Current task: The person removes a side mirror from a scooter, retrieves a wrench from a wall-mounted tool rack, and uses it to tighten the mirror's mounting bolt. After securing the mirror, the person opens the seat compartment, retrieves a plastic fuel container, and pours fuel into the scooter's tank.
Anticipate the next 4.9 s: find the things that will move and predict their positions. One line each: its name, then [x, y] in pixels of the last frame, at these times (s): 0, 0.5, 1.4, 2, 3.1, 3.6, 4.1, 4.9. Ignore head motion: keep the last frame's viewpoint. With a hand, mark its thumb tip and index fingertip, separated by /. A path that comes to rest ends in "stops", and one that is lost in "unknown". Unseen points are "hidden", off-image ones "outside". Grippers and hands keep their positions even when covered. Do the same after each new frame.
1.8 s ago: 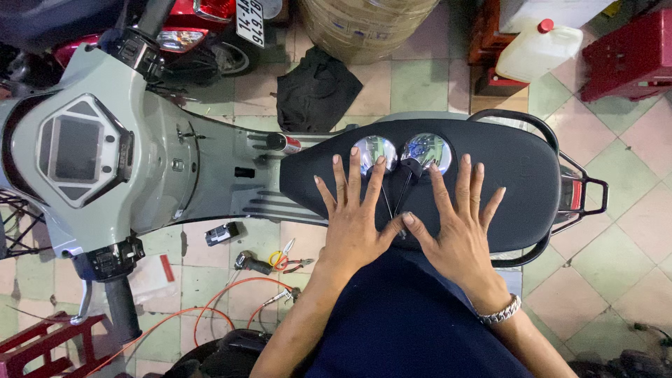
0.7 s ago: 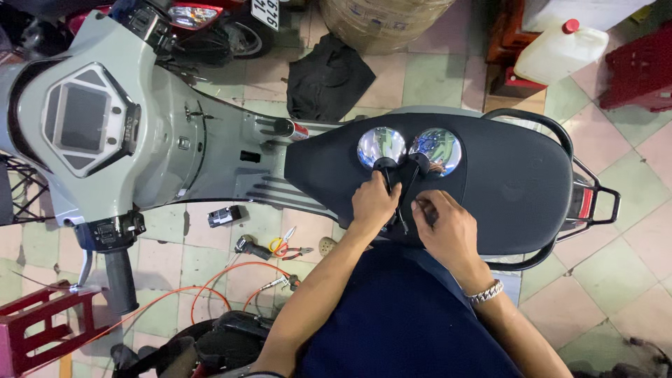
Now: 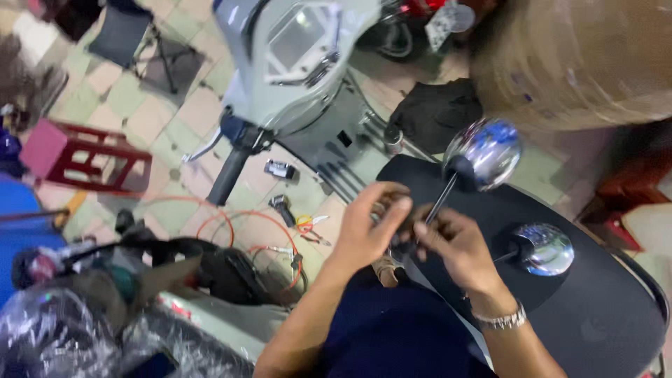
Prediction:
round chrome side mirror: [481, 158] [376, 117] [308, 49] outside [266, 166] outside [297, 159] [179, 22]
left hand: [404, 205]/[404, 198] [284, 206]/[305, 212] [233, 147]/[233, 126] [220, 100]/[211, 93] [226, 116]/[220, 96] [236, 109]/[225, 101] [235, 119]/[226, 97] [238, 109]/[228, 105]
right hand: [419, 226]/[411, 222] [314, 166]/[308, 171] [246, 87]/[248, 92] [203, 64]/[213, 68] [226, 126]/[201, 108] [204, 62]/[204, 49] [242, 116]/[236, 102] [197, 84]/[193, 68]

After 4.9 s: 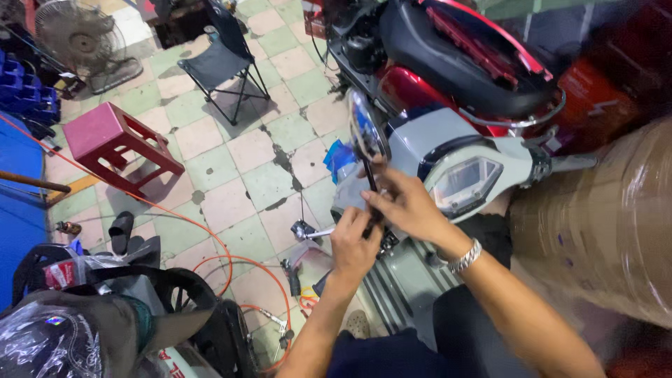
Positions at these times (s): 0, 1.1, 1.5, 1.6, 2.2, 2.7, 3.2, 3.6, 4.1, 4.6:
round chrome side mirror: [366, 131] [302, 201] [474, 231] [404, 290] [461, 170] [321, 159] [378, 282] [424, 151] [312, 240] [310, 176]
right hand: [367, 195]/[365, 176] [359, 223]/[348, 203] [398, 218]/[399, 211] [387, 245]/[383, 227] [405, 188]/[399, 185] [358, 200]/[352, 185] [385, 245]/[377, 230] [391, 182]/[384, 180] [355, 233]/[349, 216] [352, 210]/[346, 197]

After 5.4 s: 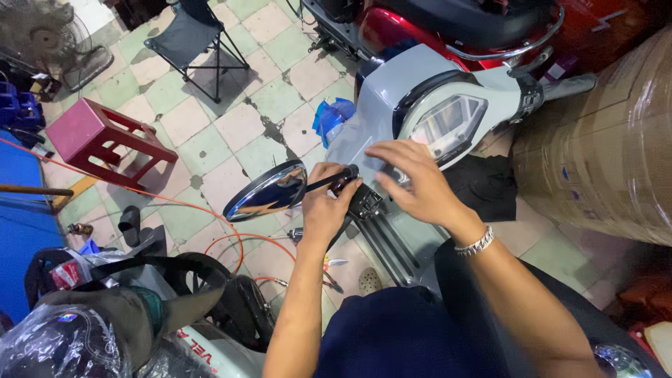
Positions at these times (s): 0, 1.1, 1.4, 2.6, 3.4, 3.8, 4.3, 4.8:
round chrome side mirror: [269, 191] [389, 233] [256, 163] [357, 70] [306, 222] [288, 213] [301, 240] [294, 245]
left hand: [359, 182]/[348, 168] [367, 211]/[335, 170] [369, 215]/[331, 171] [377, 212]/[338, 167] [374, 213]/[343, 170] [364, 213]/[349, 190] [331, 195]/[345, 182] [320, 202]/[310, 179]
right hand: [378, 179]/[368, 153] [357, 185]/[349, 174] [309, 180]/[303, 164] [348, 121]/[341, 117] [340, 204]/[329, 193] [325, 207]/[316, 202] [308, 211]/[313, 203] [344, 224]/[349, 192]

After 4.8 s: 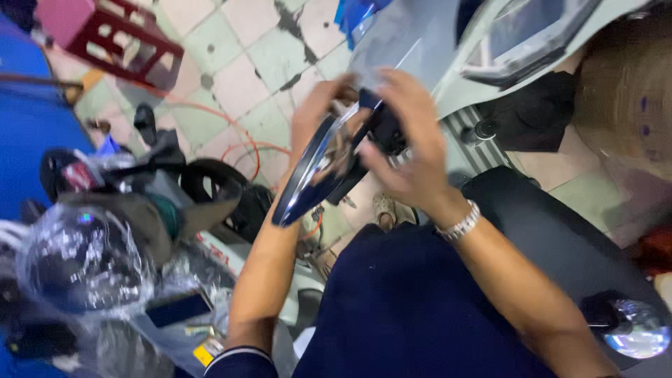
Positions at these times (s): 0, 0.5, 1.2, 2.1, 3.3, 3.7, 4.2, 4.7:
left hand: [348, 118]/[338, 88] [320, 179]/[320, 174] [200, 20]/[205, 18] outside outside outside outside outside
right hand: [375, 145]/[387, 105] [360, 239]/[354, 231] [311, 115]/[316, 104] outside outside outside outside outside

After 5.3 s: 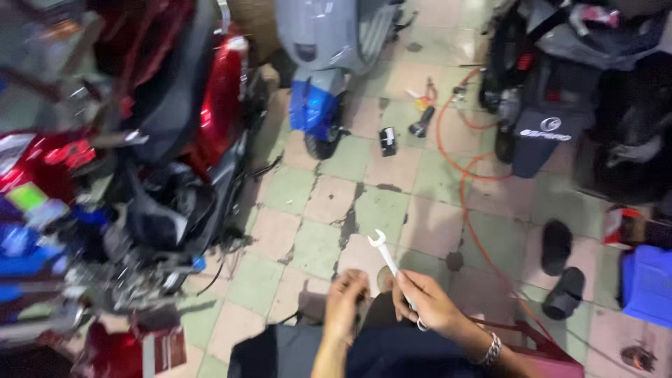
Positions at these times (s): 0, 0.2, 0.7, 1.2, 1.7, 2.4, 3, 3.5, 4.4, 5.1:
silver open-end wrench: [392, 265] [429, 182] [508, 24] outside outside outside outside outside outside outside
left hand: [362, 275]/[365, 281] [367, 189]/[369, 193] [436, 45]/[437, 48] outside outside outside outside outside outside outside
right hand: [400, 276]/[386, 290] [438, 195]/[420, 193] [514, 30]/[504, 37] outside outside outside outside outside outside outside

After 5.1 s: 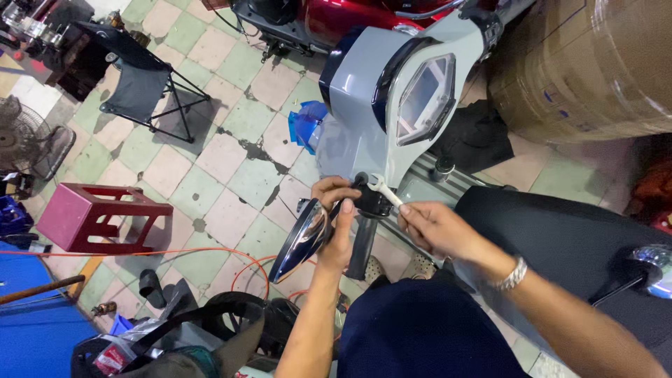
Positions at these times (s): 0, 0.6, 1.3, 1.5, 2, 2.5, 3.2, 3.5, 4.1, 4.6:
round chrome side mirror: [300, 239] [302, 242] [308, 236] [303, 243] [301, 250] [303, 238] [313, 260] [321, 256] [275, 261] [275, 261]
round chrome side mirror: [650, 272] [650, 272] [650, 272] [650, 272] [650, 272] [650, 272] [650, 272] [650, 272] [650, 272] outside
silver open-end wrench: [392, 196] [386, 193] [378, 199] [403, 215] [414, 211] [377, 218] [379, 223] [401, 229] [561, 248] [571, 250]
left hand: [349, 201]/[357, 195] [338, 188]/[348, 213] [351, 188]/[360, 205] [359, 189]/[355, 179] [363, 204]/[354, 183] [266, 259]/[314, 238] [325, 274]/[302, 243] [332, 262]/[304, 241] [514, 273]/[514, 263] [560, 293]/[557, 285]
right hand: [405, 208]/[404, 232] [396, 200]/[407, 222] [386, 214]/[383, 234] [409, 228]/[405, 248] [414, 219]/[411, 240] [380, 240]/[379, 252] [380, 246]/[381, 257] [397, 252]/[394, 260] [554, 250]/[560, 252] [598, 287]/[621, 300]

